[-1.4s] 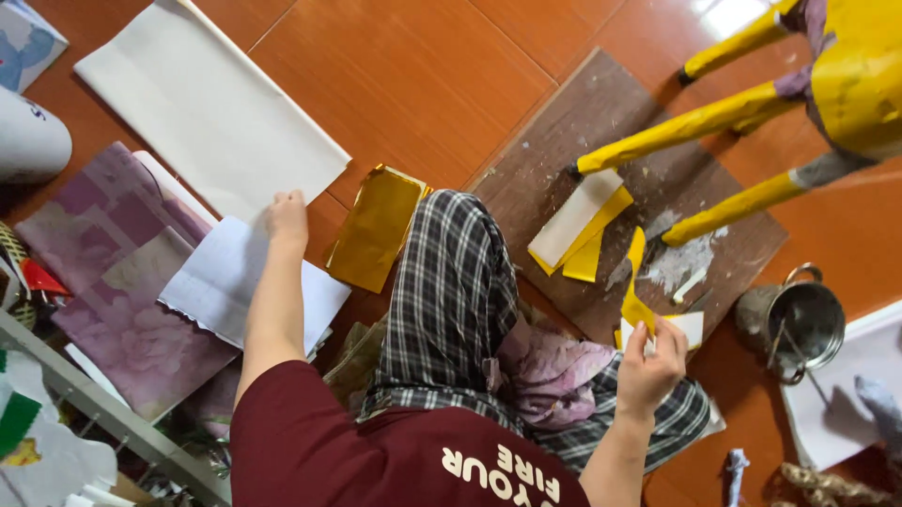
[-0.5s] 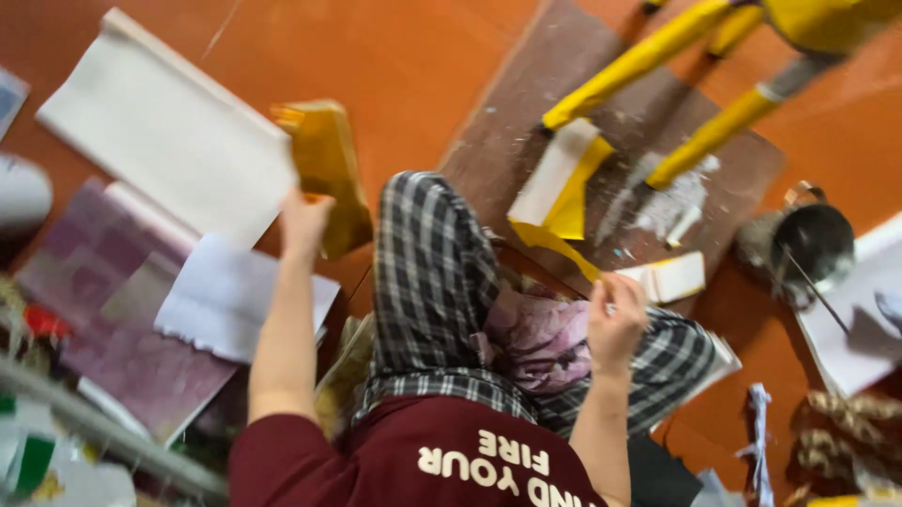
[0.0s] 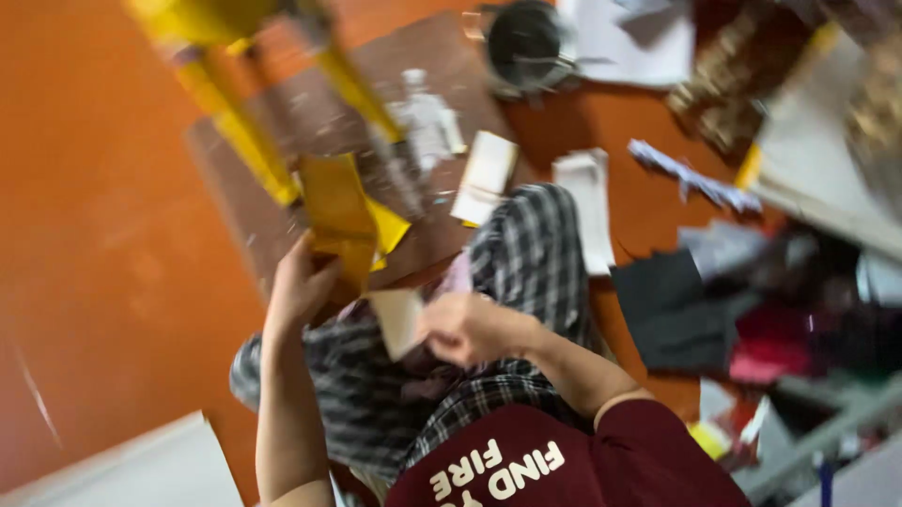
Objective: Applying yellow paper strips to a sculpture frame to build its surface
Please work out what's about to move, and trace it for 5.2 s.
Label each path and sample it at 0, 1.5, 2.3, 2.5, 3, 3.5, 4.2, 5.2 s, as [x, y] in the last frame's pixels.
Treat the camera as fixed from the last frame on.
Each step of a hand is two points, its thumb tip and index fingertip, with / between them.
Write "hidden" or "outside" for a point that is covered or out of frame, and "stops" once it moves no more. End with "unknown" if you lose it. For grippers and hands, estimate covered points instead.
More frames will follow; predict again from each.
yellow paper strip: [396, 318] [390, 303] [295, 211] [214, 137] outside outside outside hidden
gold foil sheet stack: [338, 223] [604, 139] stops
left hand: [341, 270]/[333, 245] [384, 338]/[391, 304] [211, 263]/[196, 252] [68, 205]/[68, 205] outside outside outside [378, 264]/[350, 266]
right hand: [433, 338]/[425, 337] [415, 304]/[397, 303] [400, 145]/[409, 149] [356, 28]/[389, 33] outside outside outside [487, 161]/[480, 155]

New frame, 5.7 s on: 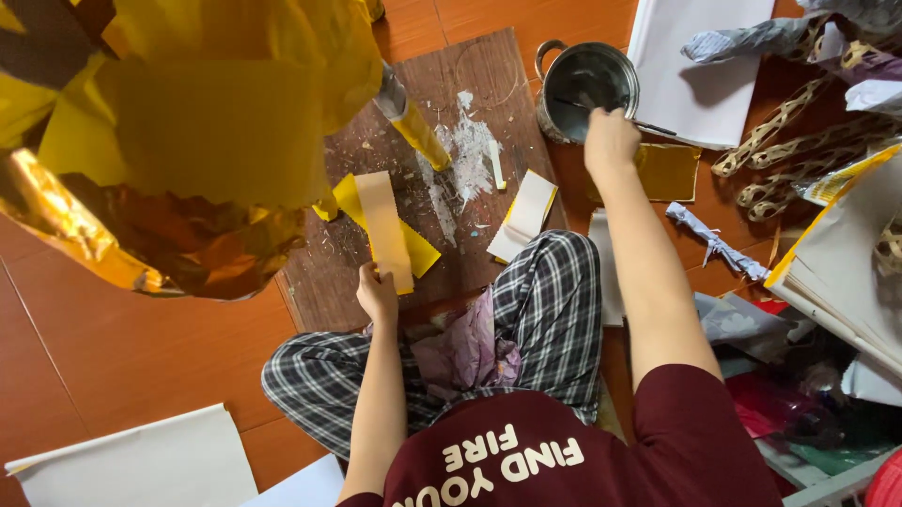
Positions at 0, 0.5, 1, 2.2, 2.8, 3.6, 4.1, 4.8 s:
glue applicator stick: [591, 107] [566, 133] [579, 170] [565, 154] [553, 154] [513, 159] [524, 159] [394, 273]
yellow paper strip: hidden hidden [526, 234] [521, 221] [501, 213] [479, 243] [403, 256] [409, 259]
yellow paper strip: [383, 232] [383, 228] [362, 256] stops
folded white-backed paper strip: hidden hidden hidden hidden hidden [503, 212] [538, 175] [548, 177]
left hand: [388, 274]/[375, 266] [383, 265]/[374, 259] [525, 255]/[490, 246] [514, 245]/[497, 244] [503, 238]/[497, 233] [461, 248]/[463, 249] [398, 252]/[397, 247] [419, 269]/[403, 273]
right hand: [602, 122]/[598, 121] [587, 177]/[579, 165] [576, 218]/[570, 206] [559, 209]/[551, 199] [538, 206]/[539, 212] [502, 223]/[509, 194] [535, 188]/[535, 178] [442, 281]/[423, 272]

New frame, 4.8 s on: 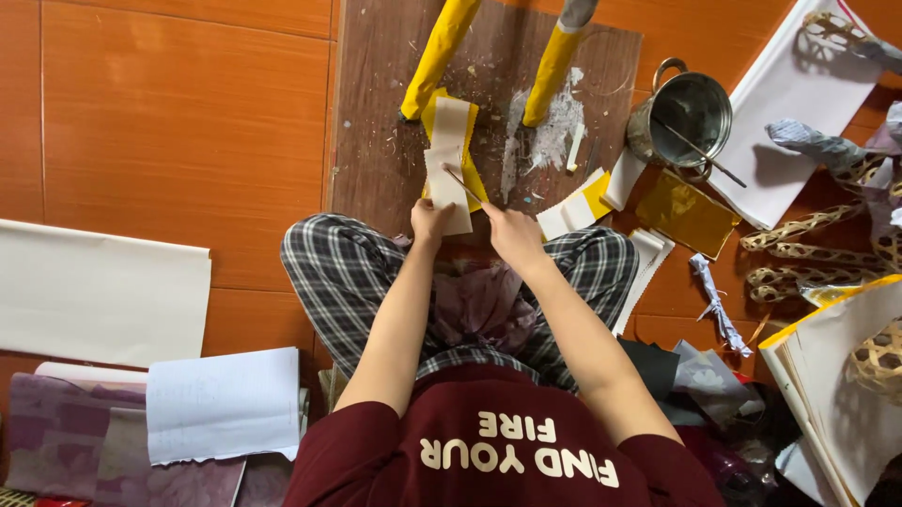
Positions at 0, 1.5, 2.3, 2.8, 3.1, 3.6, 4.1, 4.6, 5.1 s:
glue applicator stick: [468, 189] [468, 193] [501, 250] [485, 215] [558, 196] [693, 161] stops
yellow paper strip: [448, 190] [446, 191] [456, 178] [454, 185] [458, 188] [495, 171] [546, 152] [860, 148] [874, 32]
left hand: [457, 203]/[436, 201] [446, 202]/[447, 198] [445, 176]/[447, 188] [454, 185]/[443, 195] [456, 187]/[445, 196] [468, 160]/[482, 164] [495, 175]/[483, 146] [717, 92]/outside [633, 107]/[642, 53]
right hand: [495, 219]/[479, 203] [496, 230]/[486, 206] [514, 274]/[503, 261] [514, 258]/[504, 233] [596, 199]/[590, 178] [520, 197]/[525, 190] [638, 174]/[636, 178] outside outside

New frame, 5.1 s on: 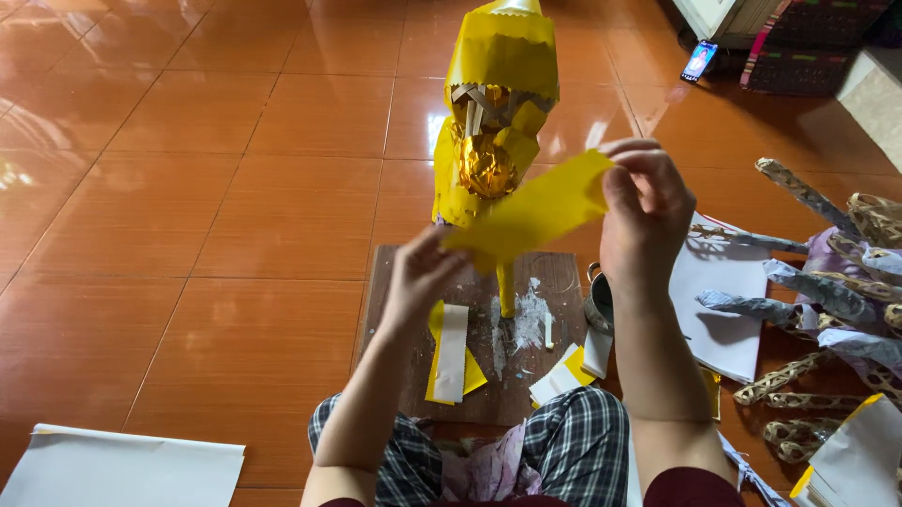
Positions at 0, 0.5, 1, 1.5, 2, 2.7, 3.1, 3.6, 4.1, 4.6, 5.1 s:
glue applicator stick: [617, 330] [617, 330] [617, 330] [617, 330] [617, 330] [617, 330] [617, 330] [618, 310] [597, 313] [457, 355] [435, 376]
yellow paper strip: [530, 211] [510, 83] [497, 108] [489, 110] [494, 112] hidden hidden hidden hidden hidden hidden
yellow paper strip: [451, 353] [451, 353] [451, 353] [451, 353] [451, 353] [451, 353] [441, 356] [438, 355] [436, 348] [432, 364] [427, 363]
left hand: [471, 256]/[470, 236] [416, 43]/[427, 87] [423, 78]/[435, 99] [417, 76]/[438, 82] [405, 114]/[426, 67] [392, 317]/[399, 317] [438, 401]/[415, 390] [431, 395]/[420, 393] [425, 388]/[423, 380] [434, 393]/[423, 391] [429, 392]/[430, 398]
right hand: [601, 167]/[600, 172] [597, 76]/[589, 109] [562, 107]/[547, 131] [551, 111]/[537, 120] [559, 126]/[561, 80] [501, 365]/[489, 357] [497, 403]/[493, 391] [623, 327]/[619, 319] [614, 350]/[610, 336] [490, 377]/[480, 366] [456, 403]/[455, 403]

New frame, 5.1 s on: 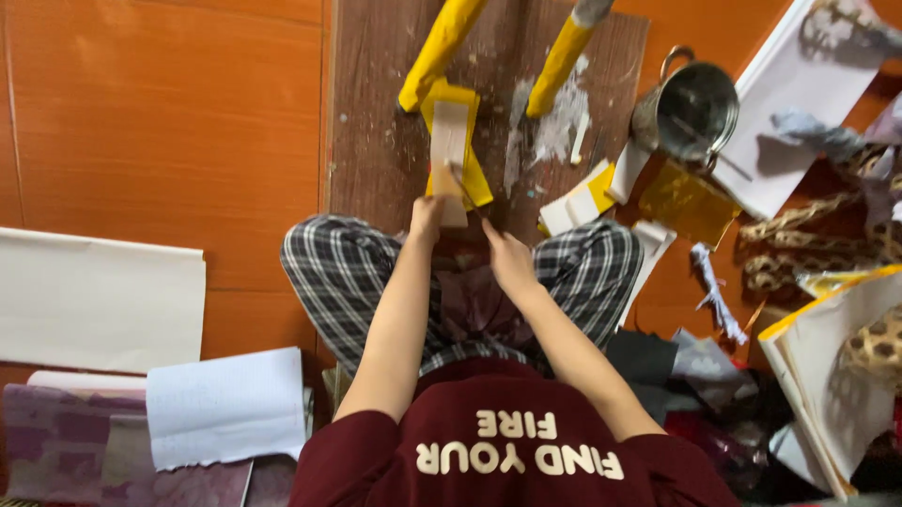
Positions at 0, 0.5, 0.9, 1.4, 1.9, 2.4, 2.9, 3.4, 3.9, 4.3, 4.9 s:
glue applicator stick: [467, 193] [484, 260] [520, 261] [505, 169] [516, 171] [509, 169] [550, 167] [636, 195] [848, 265] stops
yellow paper strip: [448, 162] [457, 152] [461, 157] [492, 190] [494, 193] [494, 194] [491, 198] [504, 189] [514, 201] outside outside
left hand: [446, 194]/[446, 198] [445, 180]/[445, 182] [458, 183]/[451, 189] [486, 215]/[475, 218] [486, 217]/[471, 221] [477, 226]/[487, 224] [482, 219]/[470, 222] [480, 179]/[492, 182] [482, 178]/[546, 135] outside outside
right hand: [492, 232]/[486, 226] [505, 288]/[493, 273] [528, 290]/[518, 274] [519, 215]/[508, 191] [529, 220]/[520, 192] [516, 209]/[510, 189] [558, 210]/[548, 187] [657, 179]/[663, 142] [545, 205]/[540, 206] outside outside

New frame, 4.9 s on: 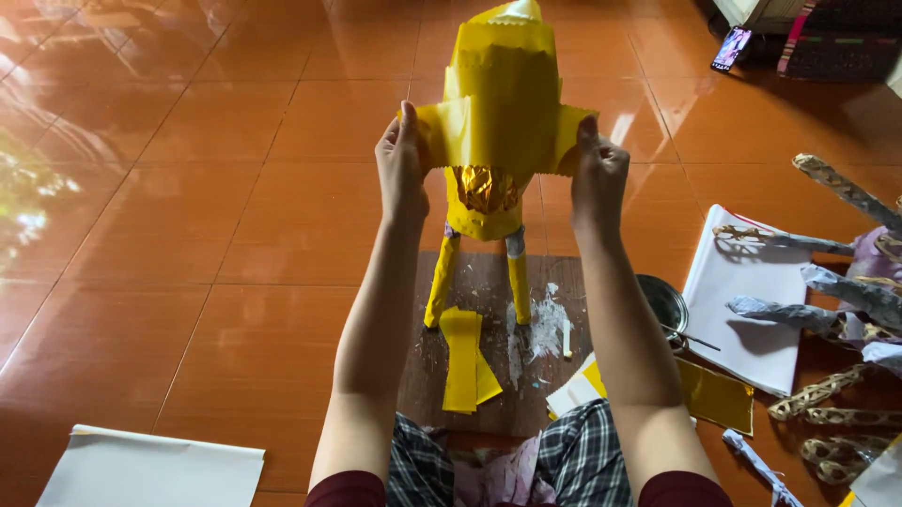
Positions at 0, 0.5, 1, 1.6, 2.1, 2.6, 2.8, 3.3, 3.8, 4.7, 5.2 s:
yellow paper strip: [500, 135] [494, 137] [483, 147] [480, 151] [479, 152] [486, 147] [488, 154] [491, 136] [494, 123] hidden hidden
folded white-backed paper strip: [613, 361] [613, 361] [613, 361] [613, 361] [613, 361] [613, 361] [613, 361] [613, 361] [613, 361] [613, 361] [594, 354]
left hand: [403, 110]/[420, 130] [411, 104]/[437, 106] [420, 122]/[447, 127] [424, 114]/[442, 120] [442, 121]/[431, 93] [429, 156]/[428, 112] [423, 156]/[436, 125] [424, 143]/[456, 134] [447, 101]/[454, 88] [426, 385]/[436, 385] [433, 397]/[440, 397]
right hand: [594, 116]/[568, 165] [567, 121]/[552, 152] [547, 133]/[542, 158] [546, 137]/[539, 140] [521, 140]/[547, 121] [541, 163]/[548, 122] [547, 175]/[548, 138] [553, 159]/[551, 126] [567, 87]/[543, 71] [556, 369]/[559, 367] [588, 368]/[618, 361]

